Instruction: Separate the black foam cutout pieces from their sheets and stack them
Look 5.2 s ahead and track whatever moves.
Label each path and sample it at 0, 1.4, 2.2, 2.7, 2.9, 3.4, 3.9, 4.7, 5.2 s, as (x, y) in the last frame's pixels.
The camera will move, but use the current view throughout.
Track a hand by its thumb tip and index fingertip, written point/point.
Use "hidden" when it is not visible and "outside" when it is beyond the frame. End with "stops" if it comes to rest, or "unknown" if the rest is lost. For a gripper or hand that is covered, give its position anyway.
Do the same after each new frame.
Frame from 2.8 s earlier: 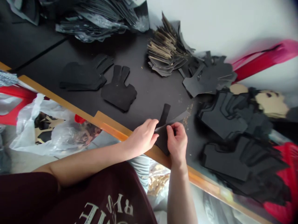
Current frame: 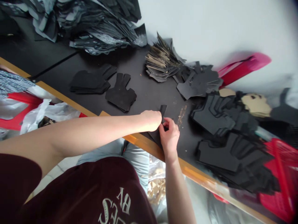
left hand: (155, 127)/(156, 118) (153, 126)/(160, 121) (154, 127)/(161, 119) (156, 131)/(161, 119) (156, 131)/(161, 119) (156, 131)/(161, 120) (156, 131)/(161, 120) (156, 131)/(161, 119) (150, 128)/(152, 123)
right hand: (162, 124)/(163, 120) (164, 108)/(165, 107) (159, 135)/(159, 127) (161, 127)/(164, 121) (160, 127)/(163, 122) (162, 126)/(163, 126) (162, 126)/(163, 129) (162, 126)/(164, 128) (161, 127)/(164, 126)

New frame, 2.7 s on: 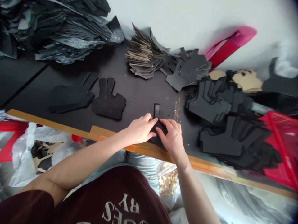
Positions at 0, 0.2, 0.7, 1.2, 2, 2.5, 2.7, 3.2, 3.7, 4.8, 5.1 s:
left hand: (155, 133)/(157, 119) (155, 133)/(157, 119) (154, 133)/(157, 119) (154, 133)/(157, 120) (154, 134)/(157, 119) (148, 131)/(148, 126) (146, 133)/(148, 128) (152, 133)/(149, 119) (151, 130)/(148, 125) (147, 135)/(150, 121) (149, 133)/(148, 122)
right hand: (158, 127)/(160, 120) (158, 127)/(159, 121) (159, 127)/(161, 125) (159, 125)/(161, 128) (160, 126)/(162, 127) (159, 127)/(162, 125) (158, 127)/(162, 126) (161, 128)/(167, 126) (156, 129)/(160, 130) (160, 129)/(161, 128) (152, 130)/(161, 134)

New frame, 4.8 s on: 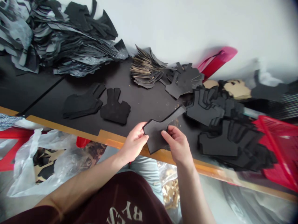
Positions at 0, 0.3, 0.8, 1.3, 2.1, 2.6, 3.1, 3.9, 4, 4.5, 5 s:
dark grey foam cutout with long tab: (157, 132) (158, 131) (153, 132) (156, 135) (154, 128) (156, 130) (153, 131) (151, 136) (151, 136) (151, 133) (151, 136)
black foam cutout with long tab: (157, 131) (158, 130) (152, 132) (155, 135) (154, 128) (156, 130) (153, 131) (151, 136) (151, 136) (152, 132) (151, 135)
left hand: (151, 136)/(153, 124) (153, 135)/(152, 125) (152, 132)/(147, 124) (153, 132)/(153, 127) (150, 131)/(145, 123) (153, 141)/(149, 123) (151, 138)/(145, 125) (154, 130)/(151, 128) (154, 130)/(152, 127) (156, 134)/(153, 125) unknown
right hand: (163, 131)/(163, 131) (155, 132)/(164, 136) (157, 133)/(157, 134) (161, 127)/(164, 138) (163, 135)/(161, 135) (167, 135)/(165, 138) (165, 136)/(163, 139) (161, 132)/(163, 139) (161, 132)/(162, 139) (160, 135)/(161, 137) (162, 134)/(160, 136)

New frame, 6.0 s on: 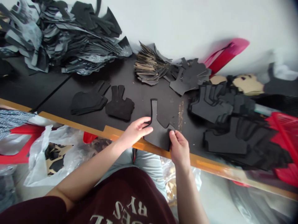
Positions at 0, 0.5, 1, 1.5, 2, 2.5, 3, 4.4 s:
dark grey foam cutout with long tab: (157, 133) (160, 131) (162, 129) (163, 134) (163, 122) (160, 131) (160, 130) (159, 135)
black foam cutout with long tab: (157, 132) (160, 131) (162, 129) (163, 134) (163, 122) (160, 131) (160, 130) (159, 135)
left hand: (154, 128)/(153, 119) (155, 141)/(155, 118) (159, 138)/(158, 119) (150, 130)/(146, 112) (159, 122)/(152, 118) (156, 125)/(154, 114) (154, 125)/(153, 116) (157, 134)/(156, 129)
right hand: (171, 131)/(167, 132) (175, 129)/(170, 132) (174, 128)/(170, 126) (173, 139)/(174, 125) (177, 126)/(178, 116) (170, 131)/(168, 122) (170, 128)/(170, 120) (162, 126)/(155, 118)

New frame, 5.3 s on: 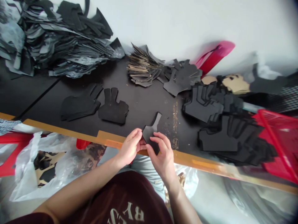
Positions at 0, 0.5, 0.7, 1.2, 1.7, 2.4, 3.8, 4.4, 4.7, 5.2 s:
dark grey foam cutout with long tab: (151, 134) (151, 134) (150, 135) (149, 136) (150, 134) (214, 134) (153, 133) (162, 126) (161, 124) (161, 123)
black foam cutout with long tab: (150, 134) (149, 134) (149, 135) (147, 138) (144, 135) (142, 127) (158, 126) stops
left hand: (145, 131)/(143, 136) (147, 137)/(145, 141) (146, 140)/(147, 146) (143, 141)/(143, 147) (139, 134)/(138, 132) (135, 127)/(134, 123) (144, 131)/(140, 125) (155, 124)/(156, 122) (155, 122)/(156, 120) (155, 120)/(156, 118)
right hand: (150, 145)/(151, 139) (149, 141)/(151, 141) (151, 143)/(149, 143) (151, 142)/(149, 142) (156, 133)/(158, 135) (227, 124)/(224, 123) (170, 137)/(168, 132) (173, 126)/(172, 126) (172, 124)/(171, 124) (171, 123)/(170, 124)

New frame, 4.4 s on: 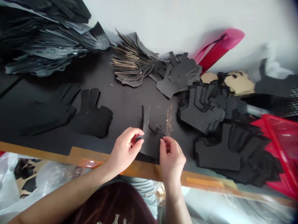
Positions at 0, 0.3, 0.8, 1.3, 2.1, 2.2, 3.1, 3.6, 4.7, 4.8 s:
dark grey foam cutout with long tab: (151, 141) (150, 137) (150, 135) (150, 135) (151, 137) (150, 138) (149, 136) (147, 133) (146, 135) (146, 135)
left hand: (141, 139)/(143, 137) (143, 135)/(144, 132) (143, 132)/(144, 129) (143, 133)/(144, 129) (141, 134)/(144, 130) (141, 134)/(144, 130) (141, 134)/(145, 130) (142, 134)/(145, 130) (140, 134)/(142, 123) (139, 135)/(143, 123)
right hand: (164, 140)/(163, 139) (163, 137)/(162, 136) (162, 135)/(162, 135) (162, 135)/(162, 135) (160, 136)/(161, 135) (160, 137)/(161, 135) (160, 136)/(159, 133) (153, 138)/(152, 136) (150, 133)/(150, 127) (150, 133)/(150, 126)

